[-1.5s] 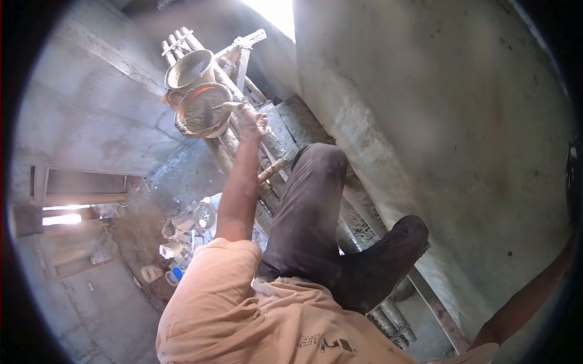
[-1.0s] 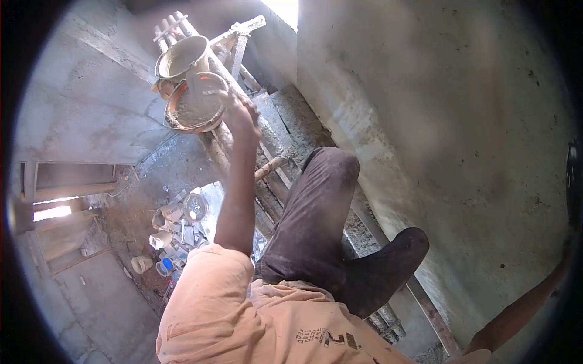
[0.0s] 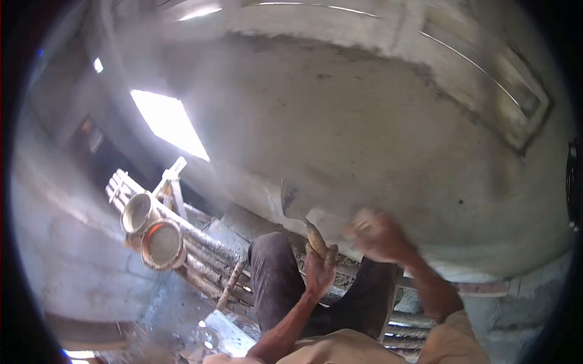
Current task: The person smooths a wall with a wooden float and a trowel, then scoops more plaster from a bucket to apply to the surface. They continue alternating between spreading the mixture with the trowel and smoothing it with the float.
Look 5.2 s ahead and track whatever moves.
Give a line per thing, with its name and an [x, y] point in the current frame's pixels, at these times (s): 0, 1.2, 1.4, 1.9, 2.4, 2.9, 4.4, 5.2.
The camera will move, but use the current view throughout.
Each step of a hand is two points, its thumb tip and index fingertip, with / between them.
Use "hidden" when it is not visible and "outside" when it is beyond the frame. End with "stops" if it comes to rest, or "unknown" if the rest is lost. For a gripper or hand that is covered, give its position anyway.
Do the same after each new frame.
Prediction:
steel trowel with wooden handle: [299, 214] [461, 130] [455, 122] [449, 111] [443, 96] [454, 110] [421, 83] [422, 89]
left hand: [333, 247]/[326, 245] outside outside [237, 205]/[233, 202] [229, 263]/[216, 262] [227, 277]/[211, 276] [203, 280]/[205, 286] [200, 277]/[202, 283]
right hand: [353, 230]/[361, 228] [467, 171]/[475, 156] [461, 162]/[469, 148] [457, 151]/[464, 134] [451, 140]/[458, 121] [464, 158]/[469, 140] [428, 127]/[436, 114] [434, 133]/[439, 118]

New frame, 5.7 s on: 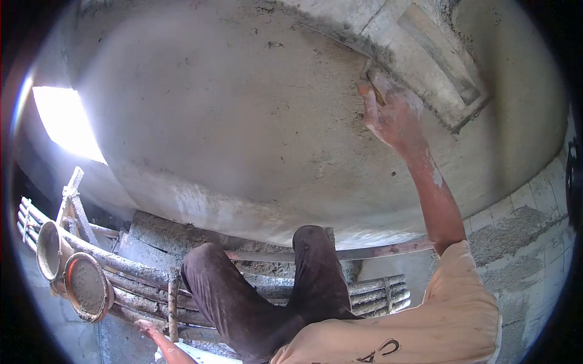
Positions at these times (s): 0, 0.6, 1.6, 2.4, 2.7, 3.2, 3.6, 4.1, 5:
steel trowel with wooden handle: [355, 50] [319, 29] [249, 6] outside outside [174, 4] [158, 116] [129, 2] [86, 17]
right hand: [368, 93]/[373, 83] [329, 70]/[340, 61] [264, 45]/[282, 38] [196, 32]/[213, 24] [182, 32]/[200, 21] [173, 38]/[186, 29] [162, 144]/[179, 140] [134, 26]/[152, 15] [90, 37]/[101, 28]

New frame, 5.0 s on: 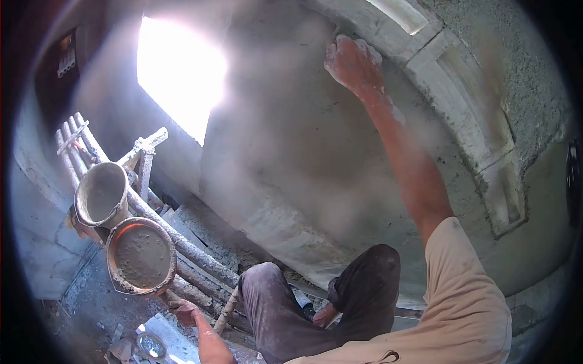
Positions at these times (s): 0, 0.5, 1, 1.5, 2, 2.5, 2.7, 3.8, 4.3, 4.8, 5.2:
steel trowel with wooden handle: [332, 22] [297, 7] [321, 3] [331, 7] [345, 20] [365, 38] [364, 44] [431, 108] [445, 129] [363, 215] [476, 147]
right hand: [332, 50]/[340, 50] [294, 30]/[303, 24] [311, 25]/[322, 25] [322, 35]/[331, 29] [342, 51]/[350, 49] [364, 70]/[373, 69] [365, 75]/[376, 72] [431, 138]/[436, 132] [445, 162]/[450, 155] [375, 237]/[375, 233] [467, 183]/[468, 179]

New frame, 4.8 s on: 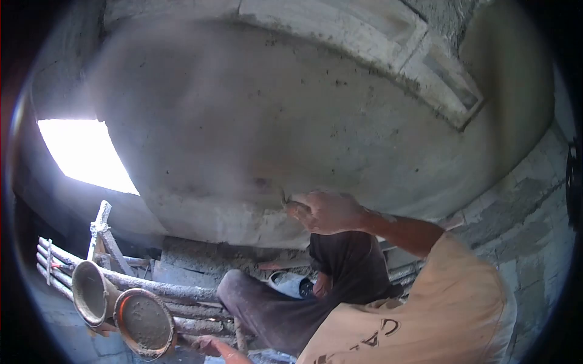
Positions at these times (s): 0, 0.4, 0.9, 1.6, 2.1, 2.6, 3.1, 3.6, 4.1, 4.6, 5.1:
steel trowel with wooden handle: [271, 191] [371, 48] [331, 89] [230, 245] [276, 231] [379, 180] [413, 227] [371, 230] [321, 282] [369, 241] [159, 296]
orange bucket of plaster: [145, 323] [145, 323] [145, 323] [145, 323] [145, 323] [145, 323] [145, 323] [145, 323] [144, 320] [177, 318] [185, 319]
right hand: [294, 208]/[297, 202] [380, 94]/[381, 87] [349, 133]/[351, 123] [256, 258]/[256, 248] [301, 248]/[310, 240] [400, 199]/[404, 196] [433, 237]/[432, 234] [398, 238]/[400, 233] [342, 289]/[351, 284] [398, 254]/[399, 251] [184, 300]/[188, 295]

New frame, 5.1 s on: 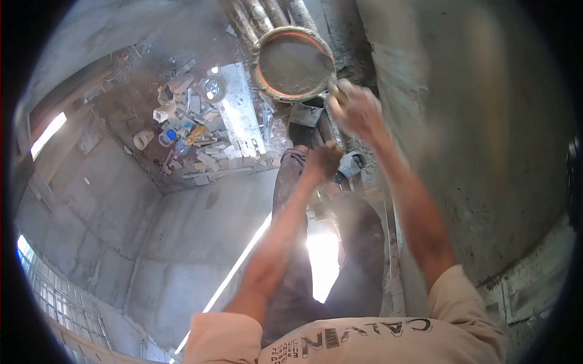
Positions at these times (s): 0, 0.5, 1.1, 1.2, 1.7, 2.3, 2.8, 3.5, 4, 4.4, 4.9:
steel trowel with wooden handle: [323, 66] [288, 66] [335, 49] [359, 65] [345, 68] [291, 86] [273, 82] [289, 64] [289, 54] [300, 81] [284, 83]
left hand: [342, 155]/[338, 147] [343, 143]/[343, 136] [330, 121]/[331, 118] [332, 111]/[333, 110] [296, 96]/[287, 88] [258, 86]/[260, 85] [256, 88]/[258, 84] [259, 83]/[262, 85] [257, 83]/[261, 86] [258, 85]/[262, 85] [258, 84]/[263, 81]
right hand: [337, 99]/[343, 99] [310, 71]/[314, 66] [351, 72]/[360, 71] [367, 80]/[374, 83] [361, 90]/[363, 83] [297, 88]/[309, 97] [287, 87]/[294, 99] [303, 69]/[306, 68] [307, 60]/[307, 57] [318, 86]/[319, 81] [297, 91]/[303, 97]

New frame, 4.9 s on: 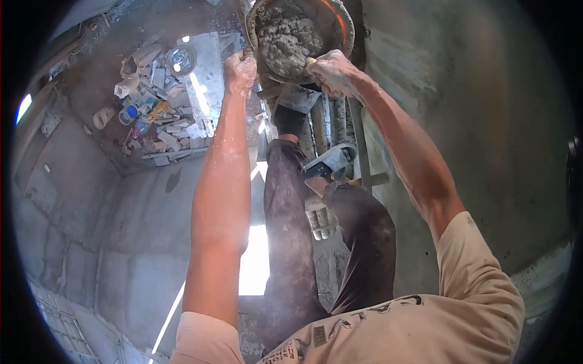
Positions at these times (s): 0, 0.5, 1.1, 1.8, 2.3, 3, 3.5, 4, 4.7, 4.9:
steel trowel with wooden handle: [293, 55] [293, 39] [320, 37] [315, 46] [289, 51] [314, 62] [300, 58] [353, 35] [360, 103] [434, 211]
left hand: [251, 53]/[257, 50] [252, 55]/[254, 51] [252, 55]/[253, 53] [250, 49]/[255, 53] [251, 55]/[253, 49] [253, 54]/[256, 52] [253, 52]/[256, 53] [252, 49]/[257, 53] [246, 159]/[243, 158] [251, 223]/[250, 228]
right hand: [309, 67]/[316, 77] [314, 61]/[321, 78] [343, 43]/[349, 45] [347, 63]/[351, 62] [302, 68]/[308, 75] [335, 71]/[344, 76] [327, 72]/[329, 71] [359, 66]/[363, 64] [369, 147]/[376, 140] [423, 252]/[434, 246]

